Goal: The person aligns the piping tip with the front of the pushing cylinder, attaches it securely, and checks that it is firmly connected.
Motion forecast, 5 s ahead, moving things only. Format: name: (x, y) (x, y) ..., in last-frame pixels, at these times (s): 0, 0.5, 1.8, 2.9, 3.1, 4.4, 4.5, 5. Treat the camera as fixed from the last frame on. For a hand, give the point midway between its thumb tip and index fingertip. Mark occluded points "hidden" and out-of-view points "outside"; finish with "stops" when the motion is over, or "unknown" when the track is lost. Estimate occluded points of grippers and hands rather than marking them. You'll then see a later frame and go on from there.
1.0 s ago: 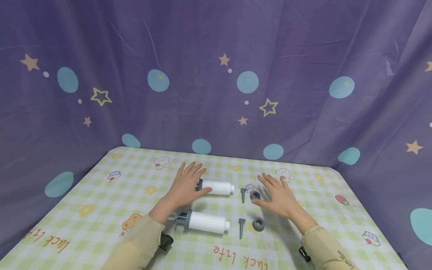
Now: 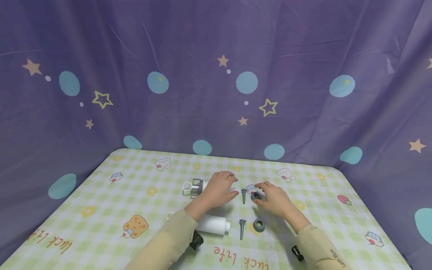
gray piping tip: (244, 196) (244, 196) (244, 197) (238, 188) (237, 186) (240, 182) stops
gray screw ring: (257, 197) (256, 196) (256, 194) (250, 190) (249, 189) (243, 184) stops
right hand: (249, 193) (249, 195) (249, 197) (245, 190) (244, 188) (238, 185) stops

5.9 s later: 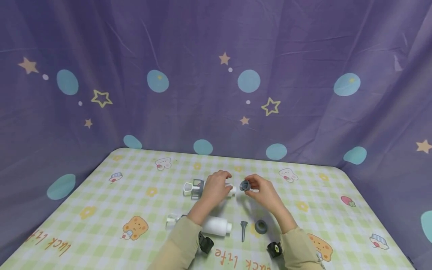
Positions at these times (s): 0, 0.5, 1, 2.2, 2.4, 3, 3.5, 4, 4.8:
white piping syringe cylinder: (211, 189) (214, 188) (214, 185) (215, 179) stops

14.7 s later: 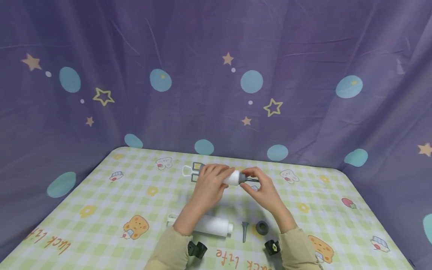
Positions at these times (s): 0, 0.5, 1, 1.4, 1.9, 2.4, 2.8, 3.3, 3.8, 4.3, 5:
white piping syringe cylinder: (217, 175) (218, 177) (218, 177) (217, 176) (217, 177) (217, 179) (217, 181) (217, 184) (218, 186) (218, 189) (218, 191)
gray piping tip: (251, 180) (253, 181) (252, 181) (252, 181) (252, 182) (250, 182) (249, 183) (248, 187) (247, 190) (247, 193) (246, 195)
gray screw ring: (242, 178) (243, 180) (242, 179) (242, 179) (242, 179) (241, 181) (240, 183) (240, 185) (239, 188) (239, 191) (238, 193)
right hand: (237, 179) (238, 177) (237, 180) (237, 179) (237, 181) (235, 182) (234, 183) (234, 186) (233, 188) (234, 191) (233, 193)

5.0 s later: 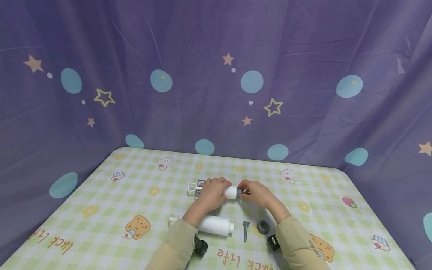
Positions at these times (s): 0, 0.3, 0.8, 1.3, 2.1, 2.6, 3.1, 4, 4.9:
left hand: (225, 190) (225, 192) (225, 192) (227, 191) (237, 199) (239, 206) (242, 213) (244, 224) (243, 224)
right hand: (234, 193) (234, 194) (234, 194) (239, 192) (249, 198) (253, 203) (255, 210) (255, 225) (256, 227)

